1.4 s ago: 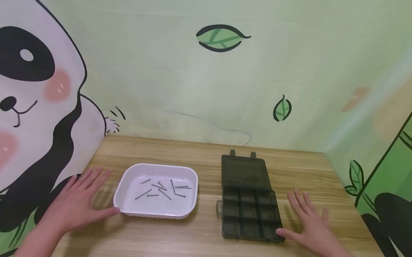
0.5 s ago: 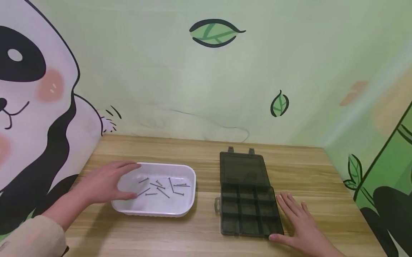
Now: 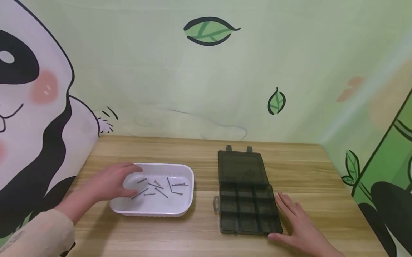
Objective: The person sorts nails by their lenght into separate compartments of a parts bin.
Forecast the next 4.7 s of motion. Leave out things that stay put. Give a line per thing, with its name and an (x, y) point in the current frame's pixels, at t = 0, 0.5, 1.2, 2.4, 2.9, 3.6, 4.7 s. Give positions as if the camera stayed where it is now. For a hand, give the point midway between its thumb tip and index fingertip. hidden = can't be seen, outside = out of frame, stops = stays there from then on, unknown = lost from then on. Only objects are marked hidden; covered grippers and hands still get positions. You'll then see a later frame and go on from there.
short metal nail: (142, 181) (142, 181) (142, 180) hidden hidden (157, 177) (218, 179)
left hand: (144, 177) (147, 179) (146, 181) (146, 182) (146, 182) (158, 175) (209, 172)

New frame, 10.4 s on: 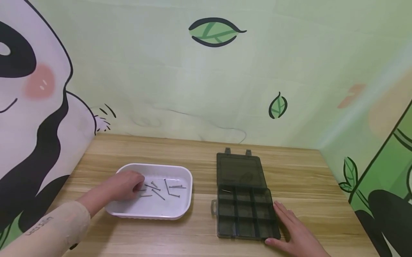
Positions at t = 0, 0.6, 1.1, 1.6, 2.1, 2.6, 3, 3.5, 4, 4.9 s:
long metal nail: (140, 191) (152, 179) (177, 176) (207, 187) (219, 196) (230, 205) (232, 208) (228, 209) (223, 211) (223, 211)
left hand: (139, 185) (150, 176) (171, 171) (199, 180) (214, 190) (220, 197) (220, 199) (221, 198) (214, 190) (171, 176)

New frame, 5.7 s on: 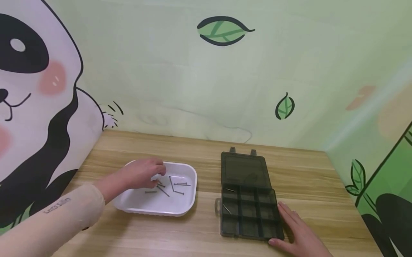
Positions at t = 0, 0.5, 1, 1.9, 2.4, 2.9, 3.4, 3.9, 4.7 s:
short metal nail: (160, 183) (160, 183) (160, 181) (160, 180) (184, 175) (213, 182) (231, 189) (234, 191) (231, 192)
left hand: (160, 176) (159, 177) (159, 177) (159, 175) (180, 172) (207, 175) (221, 180) (225, 183) (222, 184)

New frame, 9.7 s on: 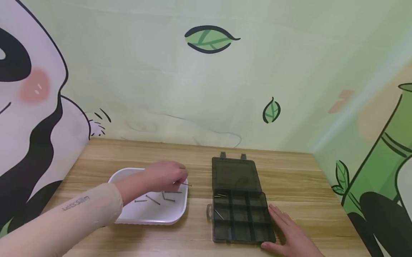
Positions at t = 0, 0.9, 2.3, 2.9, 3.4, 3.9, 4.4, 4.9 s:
long metal nail: (185, 184) (221, 204) (222, 215) stops
left hand: (177, 178) (210, 192) (211, 194) (185, 181) (164, 178) (150, 184) (147, 190) (151, 191)

